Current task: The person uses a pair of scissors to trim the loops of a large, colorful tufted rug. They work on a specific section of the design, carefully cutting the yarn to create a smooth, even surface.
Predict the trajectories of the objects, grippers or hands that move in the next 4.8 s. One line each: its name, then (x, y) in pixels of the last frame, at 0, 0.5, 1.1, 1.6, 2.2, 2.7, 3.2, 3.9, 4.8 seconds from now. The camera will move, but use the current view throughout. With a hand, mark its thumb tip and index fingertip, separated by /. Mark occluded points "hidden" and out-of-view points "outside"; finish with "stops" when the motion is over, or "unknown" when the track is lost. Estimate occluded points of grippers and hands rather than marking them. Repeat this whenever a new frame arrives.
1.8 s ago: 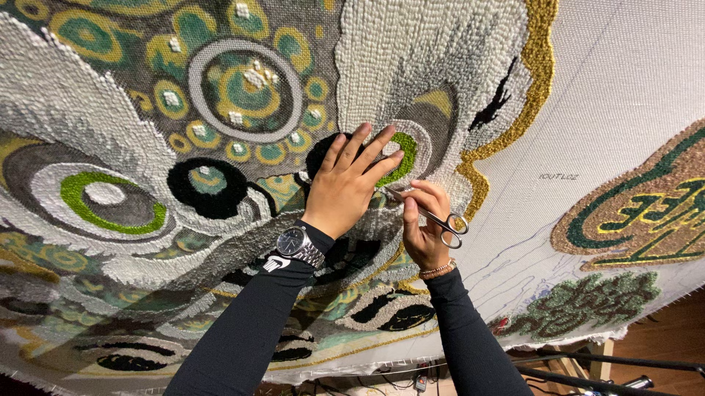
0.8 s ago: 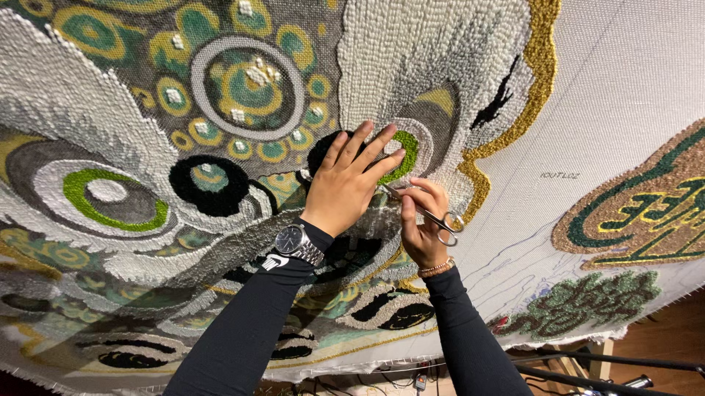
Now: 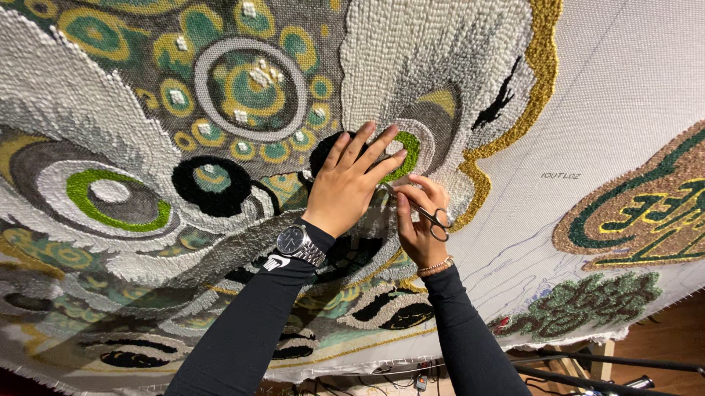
left hand: (370, 176)/(402, 152) (369, 176)/(402, 152) (371, 176)/(404, 153) (373, 176)/(403, 153) (371, 177)/(402, 153) (369, 177)/(402, 153) (369, 177)/(403, 155) (376, 181)/(404, 153) (383, 189)/(402, 152)
right hand: (401, 197)/(399, 191) (407, 198)/(403, 194) (404, 198)/(402, 192) (403, 198)/(401, 193) (407, 200)/(403, 195) (404, 200)/(401, 196) (406, 199)/(402, 194) (415, 200)/(411, 195) (407, 198)/(404, 193)

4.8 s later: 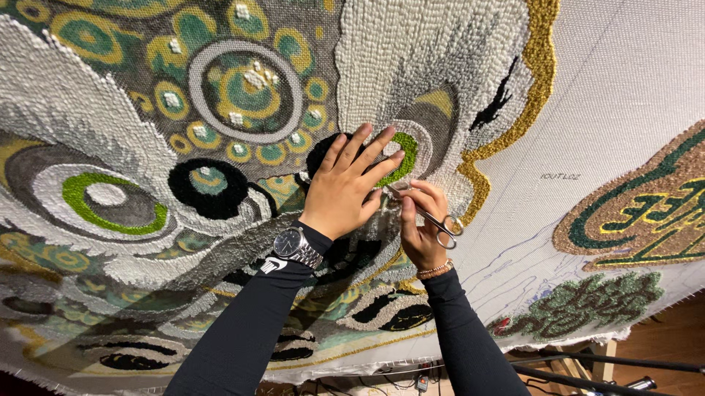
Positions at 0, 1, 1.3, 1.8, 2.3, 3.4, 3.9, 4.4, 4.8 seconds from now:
small metal scissors: (427, 216) (427, 215) (429, 218) (427, 216) (425, 213) (431, 218) (425, 215) (442, 220) (439, 217)

